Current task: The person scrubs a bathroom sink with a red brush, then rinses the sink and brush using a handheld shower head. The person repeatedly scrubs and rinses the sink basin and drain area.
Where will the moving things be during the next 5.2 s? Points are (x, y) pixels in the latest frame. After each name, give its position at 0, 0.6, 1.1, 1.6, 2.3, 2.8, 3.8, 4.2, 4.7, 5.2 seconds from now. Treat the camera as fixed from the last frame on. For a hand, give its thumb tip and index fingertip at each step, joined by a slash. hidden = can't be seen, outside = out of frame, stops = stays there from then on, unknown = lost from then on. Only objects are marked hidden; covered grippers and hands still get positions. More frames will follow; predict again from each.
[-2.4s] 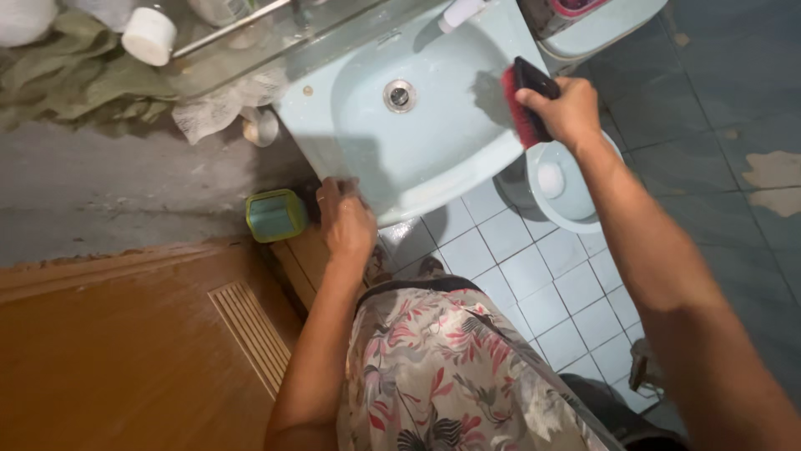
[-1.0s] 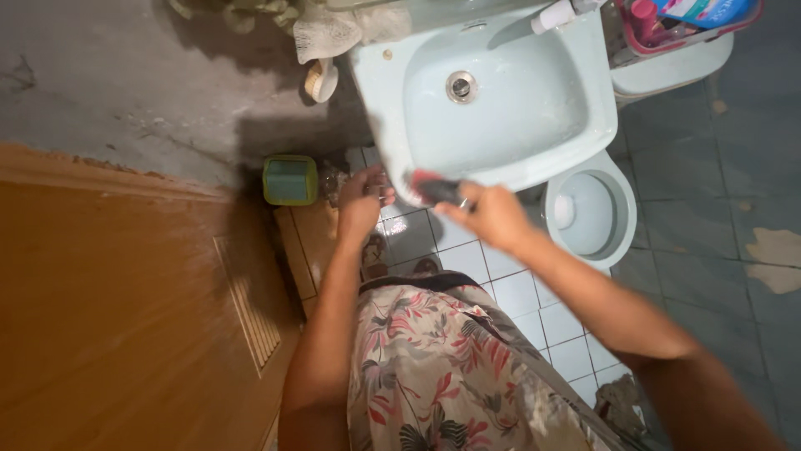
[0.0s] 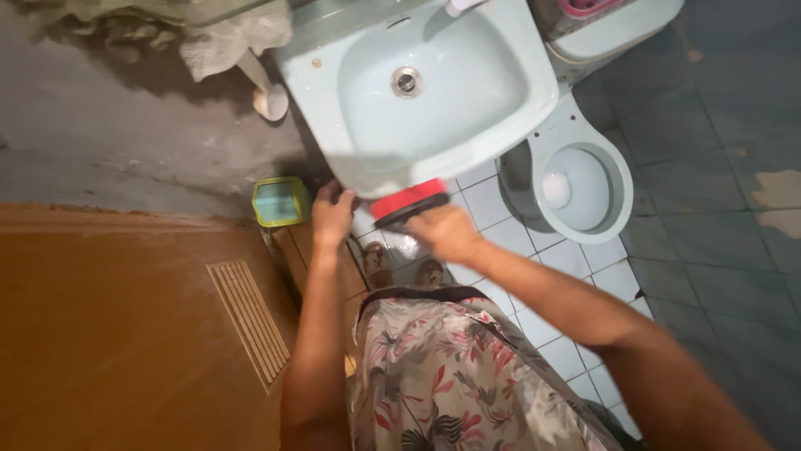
red and black scrub brush: (411, 204) (552, 112) (525, 60) (503, 34) (506, 49) (546, 49) (560, 97) (514, 34) (505, 35) (529, 58)
left hand: (349, 193)/(342, 183) (415, 190)/(405, 167) (411, 158)/(406, 141) (431, 63)/(426, 40) (465, 14)/(465, 10) (469, 20)/(465, 19) (464, 33)/(459, 33) (464, 26)/(460, 24) (464, 22)/(460, 18) (447, 49)/(441, 34)
right hand: (415, 232)/(416, 228) (557, 108)/(572, 78) (553, 37)/(558, 28) (543, 7)/outside outside/(535, 7) (572, 16)/(562, 20) (583, 64)/(568, 68) outside outside/(532, 5) (537, 27)/(544, 52)

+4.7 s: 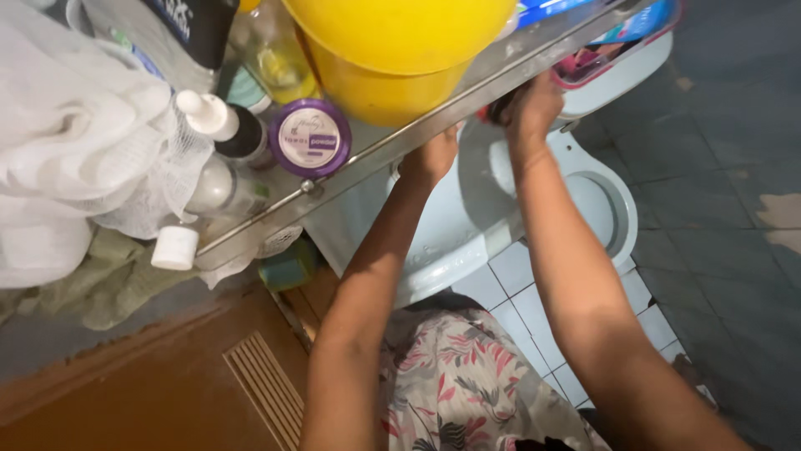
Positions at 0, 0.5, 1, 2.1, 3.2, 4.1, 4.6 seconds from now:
red and black scrub brush: (501, 108) (530, 135) (505, 110) (506, 123) (488, 147) (486, 136) (484, 134)
left hand: (459, 118)/(453, 110) (445, 139)/(436, 122) (473, 171)/(472, 178) (497, 110)/(472, 123) (461, 131)/(479, 135) (487, 125)/(449, 119) (483, 111)/(453, 116)
right hand: (546, 58)/(525, 76) (536, 109)/(545, 125) (489, 129)/(497, 120) (581, 184)/(565, 175) (597, 184)/(581, 175) (590, 181)/(574, 173) (597, 173)/(584, 164)

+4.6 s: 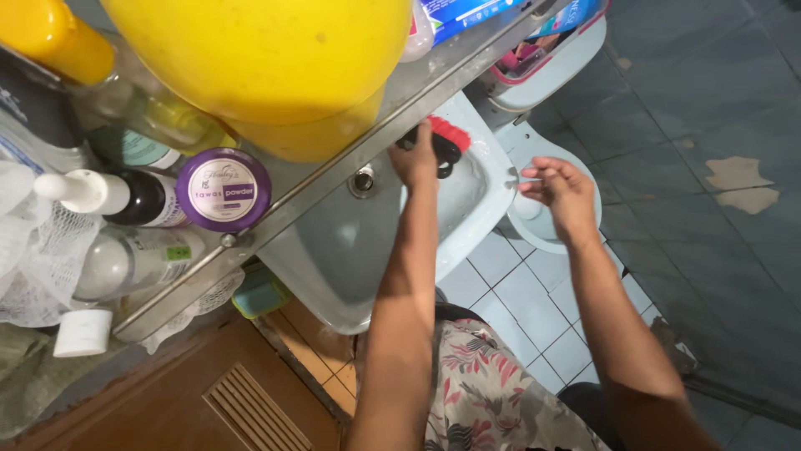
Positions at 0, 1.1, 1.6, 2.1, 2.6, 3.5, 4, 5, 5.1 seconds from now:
red and black scrub brush: (439, 142) (447, 102) (458, 157) (447, 167) (408, 152) (432, 168) (385, 159) (396, 172) (394, 163)
left hand: (433, 119)/(408, 127) (463, 121)/(452, 102) (472, 166)/(441, 145) (453, 152)/(409, 164) (387, 133)/(389, 151) (434, 169)/(421, 161) (397, 165)/(389, 156) (393, 164)/(382, 174) (386, 166)/(375, 172)
right hand: (550, 170)/(537, 162) (565, 180)/(551, 171) (559, 169)/(545, 160) (584, 183)/(569, 175) (592, 198)/(576, 189) (511, 174)/(495, 169) (490, 179)/(475, 174) (392, 223)/(402, 208) (382, 210)/(390, 174)

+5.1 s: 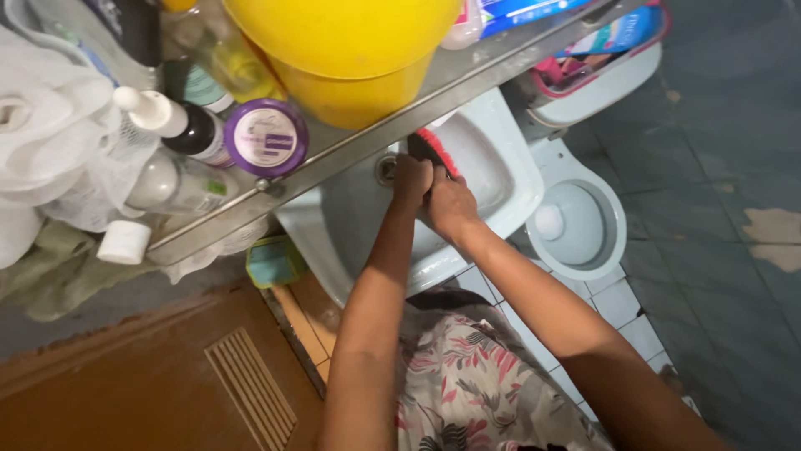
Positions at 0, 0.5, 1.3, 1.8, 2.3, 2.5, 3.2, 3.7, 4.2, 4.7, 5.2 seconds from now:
red and black scrub brush: (433, 154) (414, 172) (443, 153) (412, 180) (381, 207) hidden hidden hidden hidden (394, 227) (403, 208)
left hand: (423, 157)/(411, 162) (392, 175)/(392, 173) (359, 189)/(357, 194) (356, 205)/(355, 215) (341, 215)/(341, 221) (332, 214)/(332, 219) (339, 212)/(337, 211) (340, 213)/(336, 206) (342, 212)/(335, 201) (339, 218)/(329, 202) (341, 217)/(325, 202)
right hand: (418, 198)/(431, 163) (408, 167)/(411, 181) (422, 139)/(420, 144) (415, 148)/(408, 154) (383, 175)/(384, 168) (418, 142)/(411, 139) (393, 164)/(389, 165) (406, 161)/(400, 162) (405, 138)/(398, 144) (379, 217)/(387, 217) (394, 189)/(402, 194)

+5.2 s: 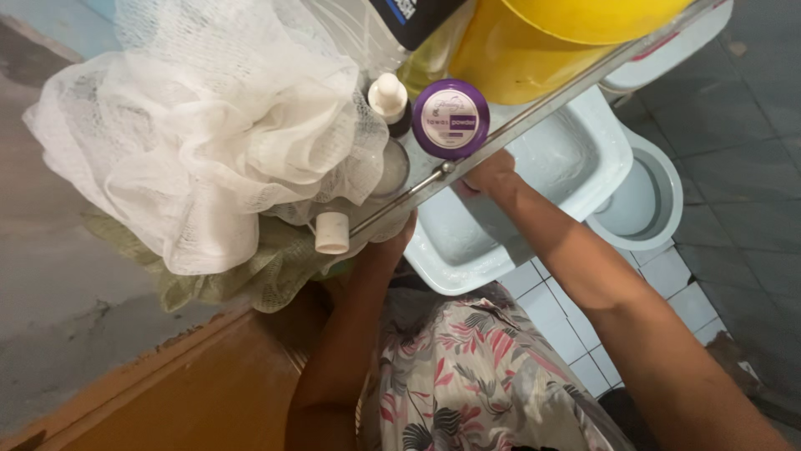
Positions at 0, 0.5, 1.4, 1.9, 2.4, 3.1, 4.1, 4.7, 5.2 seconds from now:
red and black scrub brush: (467, 187) (456, 190) (445, 206) (469, 217) (484, 160) (468, 158) (447, 152) (437, 155) (430, 145)
left hand: (410, 196)/(397, 181) (405, 192)/(396, 178) (408, 196)/(396, 181) (412, 195)/(399, 178) (464, 175)/(462, 162) (446, 155)/(446, 155) (436, 208)/(422, 194) (436, 218)/(428, 198) (427, 196)/(416, 173)
right hand: (458, 168)/(465, 172) (445, 184)/(453, 190) (433, 196)/(439, 177) (457, 225)/(459, 201) (475, 170)/(490, 154) (467, 183)/(470, 167) (448, 150)/(451, 140) (430, 152)/(437, 153) (414, 143)/(420, 114)

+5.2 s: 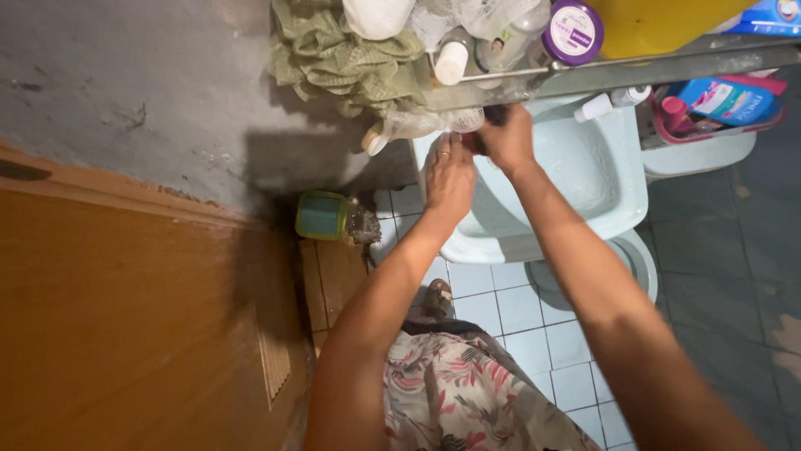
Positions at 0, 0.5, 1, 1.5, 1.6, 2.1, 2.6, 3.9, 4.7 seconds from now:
red and black scrub brush: (486, 125) (501, 121) (516, 116) (520, 182) (519, 192) (500, 163) (497, 156) (503, 161) (515, 164)
chrome handheld shower head: hidden hidden hidden hidden hidden hidden hidden (653, 222) (549, 212)
left hand: (462, 170)/(462, 145) (456, 172)/(455, 149) (458, 168)/(457, 152) (510, 164)/(506, 166) (515, 159)/(511, 162) (546, 153)/(535, 152) (550, 142)/(539, 139) (529, 155)/(525, 151) (522, 196)/(523, 193)
right hand: (473, 116)/(489, 96) (464, 122)/(473, 99) (509, 121)/(522, 106) (509, 185)/(508, 167) (522, 187)/(521, 184) (656, 103)/(659, 109) (645, 74)/(642, 72) (663, 223)/(643, 225) (559, 226)/(555, 239)

